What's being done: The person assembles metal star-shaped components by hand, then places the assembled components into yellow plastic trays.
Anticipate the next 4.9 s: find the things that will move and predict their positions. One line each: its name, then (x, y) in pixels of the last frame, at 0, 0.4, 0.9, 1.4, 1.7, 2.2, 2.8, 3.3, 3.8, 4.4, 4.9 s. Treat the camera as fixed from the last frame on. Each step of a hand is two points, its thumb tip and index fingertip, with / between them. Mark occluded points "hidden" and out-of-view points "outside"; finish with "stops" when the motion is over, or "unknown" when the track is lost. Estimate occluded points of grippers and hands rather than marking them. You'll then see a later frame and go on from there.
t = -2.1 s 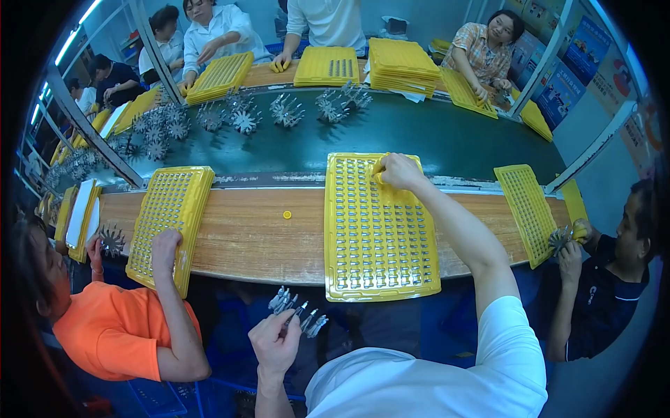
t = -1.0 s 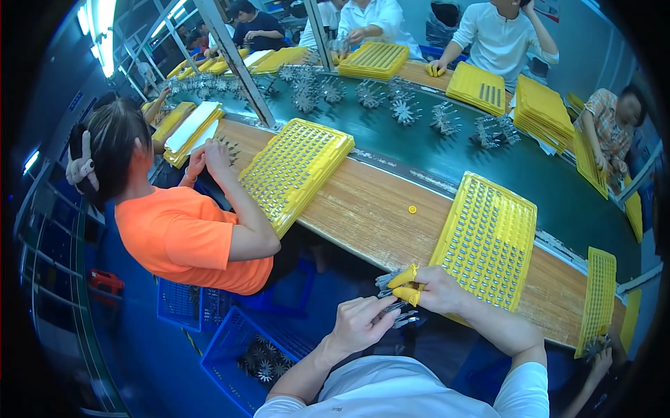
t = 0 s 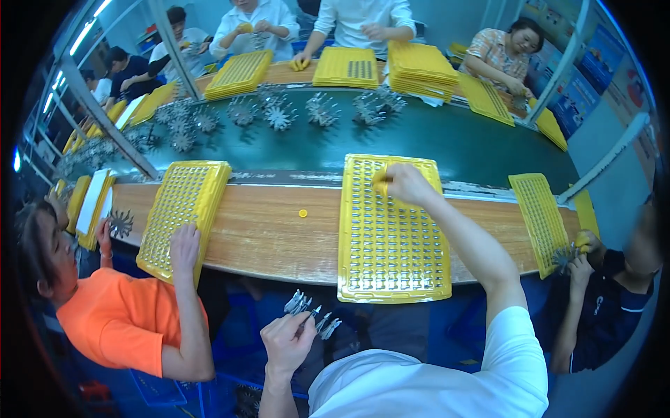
metal star-shaped pronged component: (312, 316) (316, 312) (319, 312) (318, 309) (315, 308) (322, 308) (308, 306) (314, 303) (322, 311) (323, 311) (330, 320)
left hand: (309, 320)/(309, 317) (312, 318)/(310, 315) (314, 317)/(313, 314) (312, 319)/(310, 313) (304, 321)/(297, 312) (325, 314)/(326, 312) (305, 313)/(301, 308) (311, 311)/(308, 306) (321, 321)/(317, 314) (318, 323)/(315, 317) (328, 324)/(328, 321)
right hand: (377, 186)/(375, 184) (400, 174)/(395, 171) (399, 172)/(397, 169) (313, 286)/(308, 277) (307, 309)/(305, 303) (340, 308)/(342, 301) (401, 168)/(395, 165) (399, 167)/(395, 165) (323, 291)/(317, 281) (325, 321)/(320, 314) (351, 310)/(355, 303)

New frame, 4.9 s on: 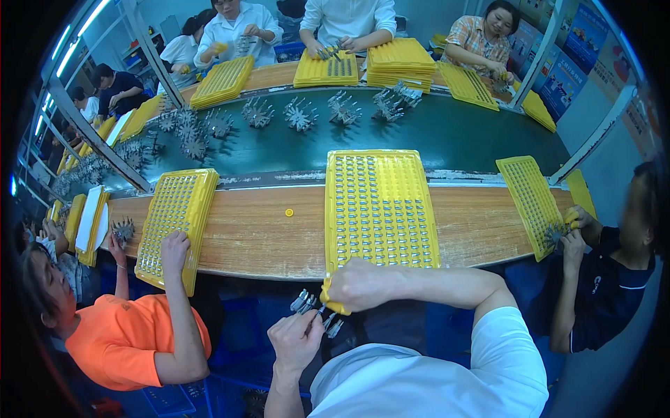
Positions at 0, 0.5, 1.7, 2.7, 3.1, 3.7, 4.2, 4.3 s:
metal star-shaped pronged component: (317, 313) (314, 313) (311, 312) (304, 311) (303, 311) (304, 310) (307, 308) (311, 305)
left hand: (316, 318)/(315, 315) (311, 319)/(309, 314) (311, 325)/(308, 315) (307, 319)/(304, 315) (302, 318)/(299, 315) (304, 318)/(299, 314) (310, 320)/(306, 316) (313, 318)/(309, 314)
right hand: (337, 302)/(340, 295) (393, 193)/(392, 190) (299, 307)/(297, 304) (329, 299)/(327, 293) (397, 186)/(392, 182) (395, 188)/(393, 185) (338, 245)/(332, 235) (320, 285)/(313, 272)

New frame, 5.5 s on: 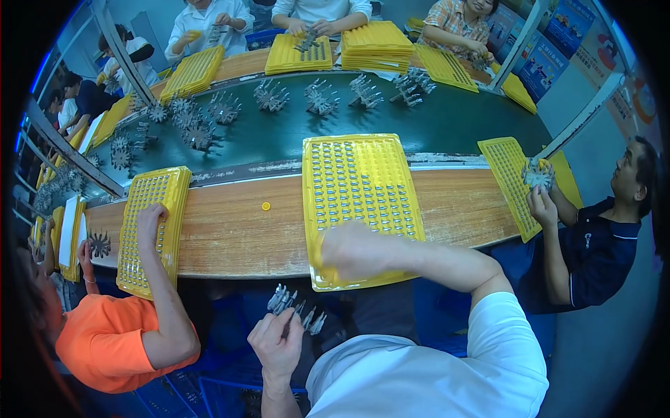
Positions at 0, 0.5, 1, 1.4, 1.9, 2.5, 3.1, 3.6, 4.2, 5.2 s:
metal star-shaped pronged component: (296, 309) (298, 307) (290, 308) (287, 296) (283, 302) (284, 304) (288, 301) (290, 302) (283, 300) (289, 306)
left hand: (295, 319)/(291, 313) (295, 316)/(292, 309) (289, 320)/(285, 315) (295, 310)/(287, 302) (291, 313)/(285, 307) (284, 311)/(280, 306) (286, 307)/(283, 302) (289, 312)/(285, 306) (281, 317)/(266, 302) (287, 313)/(284, 310)
right hand: (329, 268)/(328, 260) (371, 171)/(366, 169) (325, 191)/(320, 189) (286, 299)/(278, 288) (297, 310)/(294, 300) (337, 232)/(333, 226) (365, 163)/(364, 161) (350, 164)/(347, 159) (278, 304)/(275, 298) (368, 157)/(362, 154)

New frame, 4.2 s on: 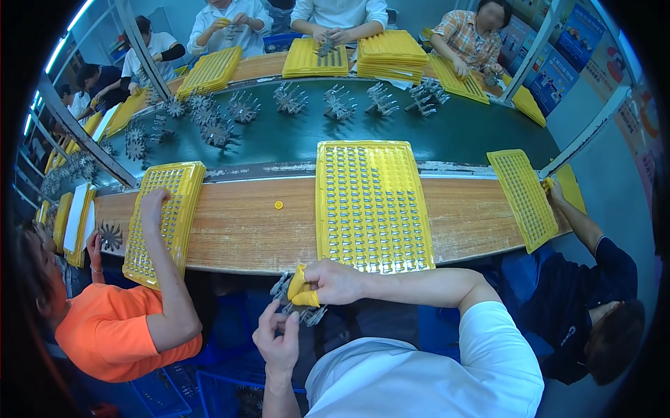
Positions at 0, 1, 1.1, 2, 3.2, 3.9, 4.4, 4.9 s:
left hand: (294, 316)/(280, 301) (300, 313)/(298, 310) (301, 312)/(299, 308) (304, 310)/(302, 305) (298, 307)/(295, 302) (293, 304)/(288, 299) (298, 305)/(292, 299) (299, 305)/(294, 300)
right hand: (294, 302)/(291, 296) (385, 163)/(379, 160) (383, 164)/(379, 161) (300, 295)/(292, 286) (327, 283)/(324, 278) (381, 158)/(379, 155) stops

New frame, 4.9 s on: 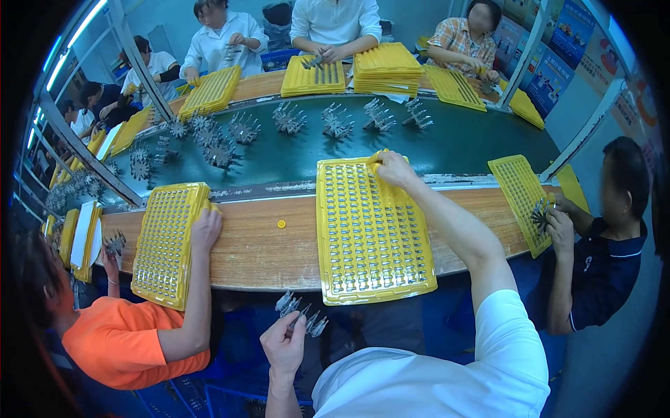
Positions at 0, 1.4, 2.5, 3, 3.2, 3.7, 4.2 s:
right hand: (376, 170)/(373, 166) (323, 312)/(324, 305) (376, 167)/(374, 165) (311, 282)/(301, 272) (300, 309)/(292, 301) (306, 322)/(300, 313) (325, 308)/(325, 303)

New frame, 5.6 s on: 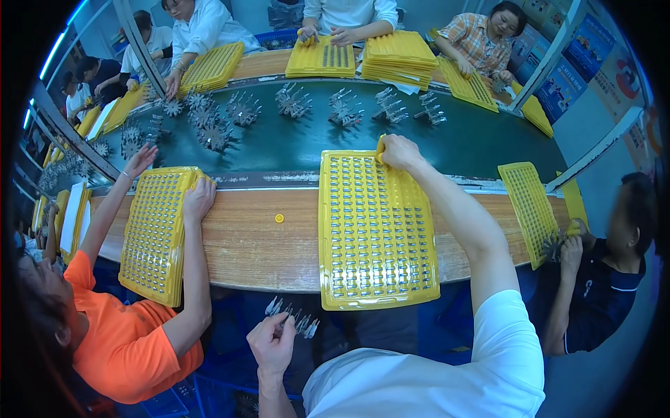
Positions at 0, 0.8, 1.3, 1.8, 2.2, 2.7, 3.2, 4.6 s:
metal star-shaped pronged component: (292, 317) (282, 317) (270, 318) (253, 343) (254, 400) (286, 407) hidden hidden
metal star-shaped pronged component: (344, 109) (344, 109) (344, 109) (344, 109) (344, 109) (344, 109) (344, 109) (336, 158)
left hand: (290, 320)/(285, 319) (271, 325)/(268, 323) (260, 332)/(258, 329) (241, 356)/(242, 353) (251, 401)/(250, 402) (282, 399)/(275, 397) (296, 317)/(292, 310) (311, 156)/(310, 152)
right hand: (385, 158)/(381, 153) (417, 153)/(414, 148) (431, 167)/(428, 163) (432, 164)/(430, 160) (435, 160)/(433, 156) (436, 159)/(432, 155) (424, 171)/(423, 168) (416, 171)/(416, 170)

